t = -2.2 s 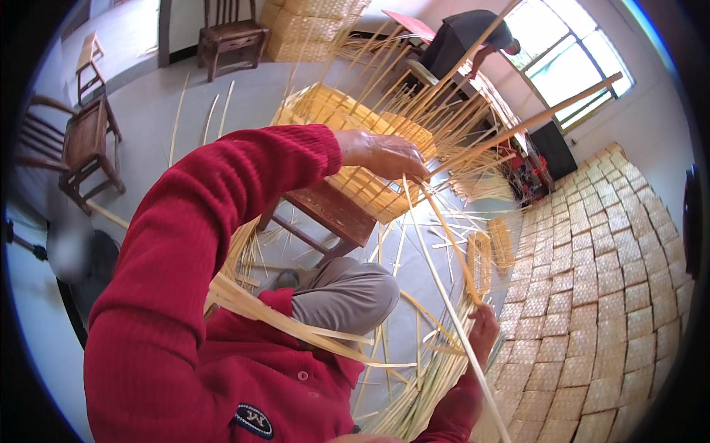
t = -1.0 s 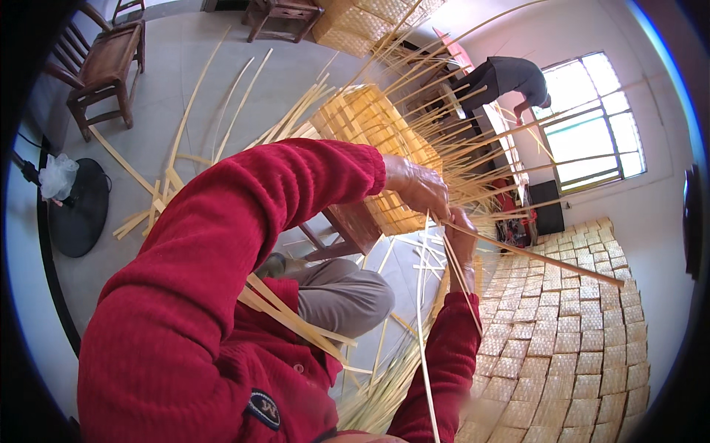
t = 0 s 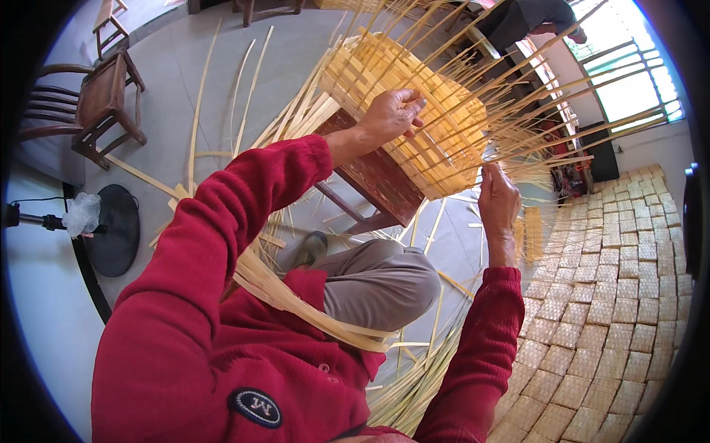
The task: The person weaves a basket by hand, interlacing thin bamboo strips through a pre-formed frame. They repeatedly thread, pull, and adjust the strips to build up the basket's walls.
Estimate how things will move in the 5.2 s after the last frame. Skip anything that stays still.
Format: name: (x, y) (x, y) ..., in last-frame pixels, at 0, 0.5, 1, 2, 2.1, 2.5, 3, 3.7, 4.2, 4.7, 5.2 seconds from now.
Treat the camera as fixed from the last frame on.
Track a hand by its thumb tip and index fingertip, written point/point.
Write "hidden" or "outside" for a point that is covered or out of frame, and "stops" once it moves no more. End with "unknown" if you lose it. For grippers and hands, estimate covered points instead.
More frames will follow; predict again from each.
unfinished woven bamboo basket: (416, 111) (411, 110) (421, 129) (404, 114) (404, 115) (410, 130) (410, 135) (425, 162) (418, 143) (414, 142) (404, 148)
long flat bamboo weaving strip: (446, 153) (439, 150) (456, 165) (442, 160) (443, 160) (431, 168) (447, 196) (436, 192) (402, 168) stops
left hand: (426, 101)/(421, 96) (418, 108)/(413, 103) (401, 104)/(409, 100) (392, 116)/(403, 113) (395, 117)/(403, 115) (364, 91)/(368, 88) (415, 170)/(430, 159) (404, 162)/(400, 155) (392, 162)/(396, 154) (390, 166)/(396, 159) (399, 163)/(412, 147)
right hand: (487, 171)/(485, 170) (475, 177)/(472, 173) (484, 206)/(486, 200) (480, 208)/(476, 202) (481, 208)/(477, 203) (451, 194)/(449, 190) (434, 182)/(432, 175) (401, 179)/(392, 186) (398, 173)/(406, 181) (403, 166)/(404, 167) (401, 160)/(397, 152)

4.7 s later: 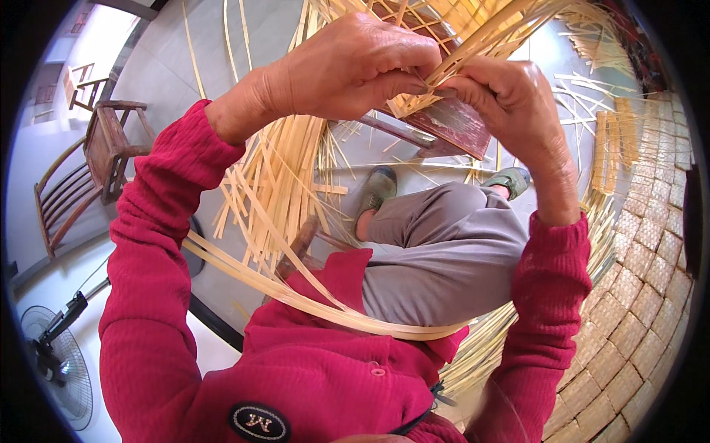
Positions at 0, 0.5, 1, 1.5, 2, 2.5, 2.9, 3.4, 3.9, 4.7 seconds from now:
unfinished woven bamboo basket: (449, 33) (436, 49) outside outside outside outside outside outside outside (351, 2)
long flat bamboo weaving strip: (446, 87) (449, 79) (425, 70) (493, 87) (530, 245) (518, 289) (523, 171) (529, 115) (540, 94) (463, 37)
left hand: (418, 90)/(426, 73) (429, 82)/(449, 44) (404, 80)/(396, 64) (386, 76)/(378, 65) (399, 82)/(385, 66) (398, 78)/(383, 63) (396, 70)/(382, 61) (393, 58)/(385, 54) (377, 58)/(377, 53) (269, 45)/(267, 47)
right hand: (444, 81)/(451, 80) (441, 69)/(430, 55) (428, 72)/(453, 66) (543, 61)/(519, 41) (419, 71)/(407, 37) (477, 23)/outside (532, 16)/outside (565, 100)/(555, 88) (559, 117)/(556, 105) (498, 59)/(483, 39)

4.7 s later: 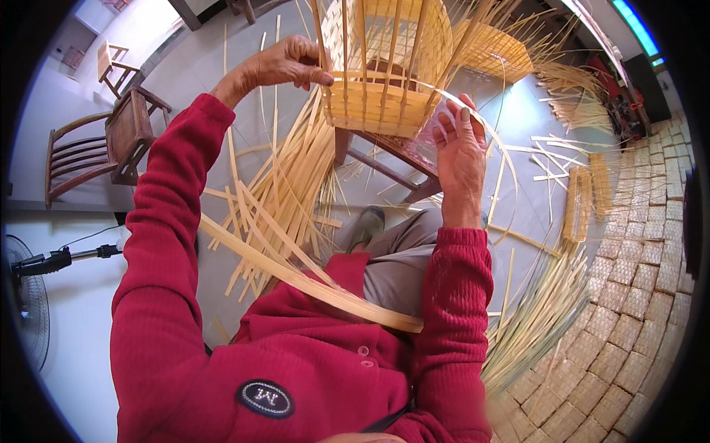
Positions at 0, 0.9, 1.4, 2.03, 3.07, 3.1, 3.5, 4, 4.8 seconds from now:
unfinished woven bamboo basket: (386, 66) (387, 64) (423, 77) (422, 72) (434, 79) (436, 82) (444, 106) (445, 110) (423, 80)
long flat bamboo weaving strip: (449, 96) (441, 123) (476, 149) (485, 156) (487, 159) (485, 157) (492, 165) (501, 165) (514, 155)
left hand: (332, 81)/(326, 83) (339, 70)/(329, 58) (362, 54)/(360, 48) (433, 126)/(413, 90) (440, 115)/(441, 101) (439, 114)/(440, 101) (439, 116)/(437, 109) (432, 115)/(425, 111) (416, 123)/(413, 118)
right hand: (470, 111)/(462, 99) (460, 130)/(451, 126) (465, 142)/(458, 134) (464, 140)/(458, 130) (460, 134)/(457, 124) (460, 134)/(457, 123) (458, 134)/(457, 123) (454, 129)/(453, 120) (429, 122)/(447, 130)

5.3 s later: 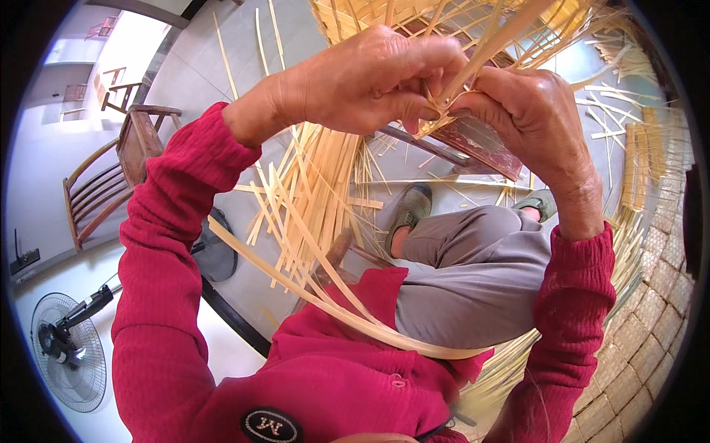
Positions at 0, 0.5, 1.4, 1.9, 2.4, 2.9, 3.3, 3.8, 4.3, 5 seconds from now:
unfinished woven bamboo basket: (449, 33) (453, 35) (471, 0) outside outside (477, 1) outside (443, 9) (451, 9) outside
long flat bamboo weaving strip: (455, 111) (449, 105) (542, 141) (517, 203) (534, 147) (520, 94) (537, 56) (559, 94) (571, 105) (539, 165)
left hand: (441, 113)/(451, 87) (434, 101)/(447, 71) (428, 91)/(413, 76) (433, 88)/(422, 65) (427, 79)/(414, 66) (426, 81)/(413, 69) (356, 64)/(344, 56) (320, 51)/(317, 44) (375, 116)/(380, 99) (455, 77)/(453, 63)
right hand: (456, 102)/(477, 100) (448, 91)/(460, 80) (553, 59)/(529, 59) (531, 53)/(504, 61) (600, 83)/(573, 77) (605, 107)/(582, 97) (536, 66)/(514, 53) (541, 75)/(532, 75) (535, 77)/(534, 75) (535, 86)/(519, 52)

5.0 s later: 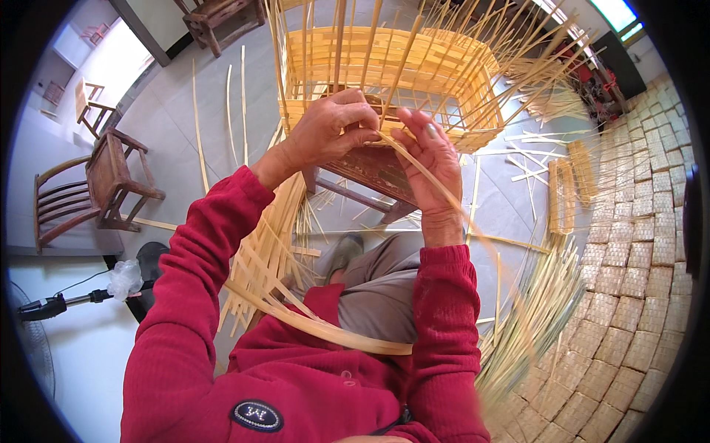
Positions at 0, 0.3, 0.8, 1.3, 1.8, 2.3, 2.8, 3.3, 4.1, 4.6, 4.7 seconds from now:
unfinished woven bamboo basket: (388, 83) (396, 87) (401, 89) (388, 98) (379, 92) (371, 93) (382, 94) (395, 96) (386, 89) (379, 88) (378, 90)
long flat bamboo weaving strip: (449, 197) (434, 256) (482, 145) (470, 161) (455, 189) (446, 252) (497, 127) (509, 148) (474, 227) (526, 152) (516, 140)
left hand: (378, 134)/(376, 125) (381, 133)/(378, 124) (385, 111)/(387, 107) (336, 123)/(332, 116) (388, 141)/(390, 131) (389, 139)/(385, 128) (403, 122)/(396, 118) (409, 133)/(424, 124) (440, 136)/(434, 126) (444, 119)/(436, 113) (444, 119)/(438, 114)
right hand: (430, 134)/(422, 115) (395, 126)/(397, 116) (406, 140)/(412, 128) (465, 161)/(471, 150) (478, 154)/(467, 152) (415, 134)/(420, 121) (458, 150)/(453, 145) (470, 172)/(475, 160) (464, 123)/(465, 106) (475, 148)/(474, 138) (468, 147)/(471, 138)

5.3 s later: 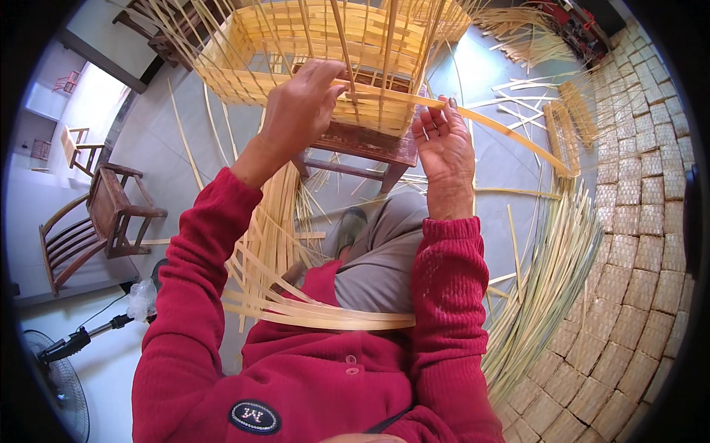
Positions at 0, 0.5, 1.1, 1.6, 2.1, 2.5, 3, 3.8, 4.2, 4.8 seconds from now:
unfinished woven bamboo basket: (316, 66) (306, 57) (302, 51) (305, 53) (305, 56) (307, 75) (322, 79) (319, 70) (311, 61) (297, 53)
long flat bamboo weaving strip: (472, 115) (488, 138) (511, 144) (525, 115) (484, 113) (463, 164) (438, 94) (410, 54) (443, 74) (402, 133)
left hand: (347, 88)/(347, 82) (406, 91)/(404, 86) (400, 86)/(394, 79) (406, 78)/(399, 72) (374, 86)/(372, 86) (327, 113)/(331, 103) (319, 116)/(322, 110) (316, 109)/(324, 84) (313, 105)/(316, 93) (296, 109)/(295, 106)
right hand: (453, 103)/(444, 100) (430, 118)/(438, 97) (403, 79)/(422, 63) (443, 84)/(439, 84) (414, 97)/(425, 83) (353, 118)/(365, 120) (340, 107)/(365, 105) (331, 93)/(337, 90) (333, 90)/(349, 89) (374, 72)/(355, 73)

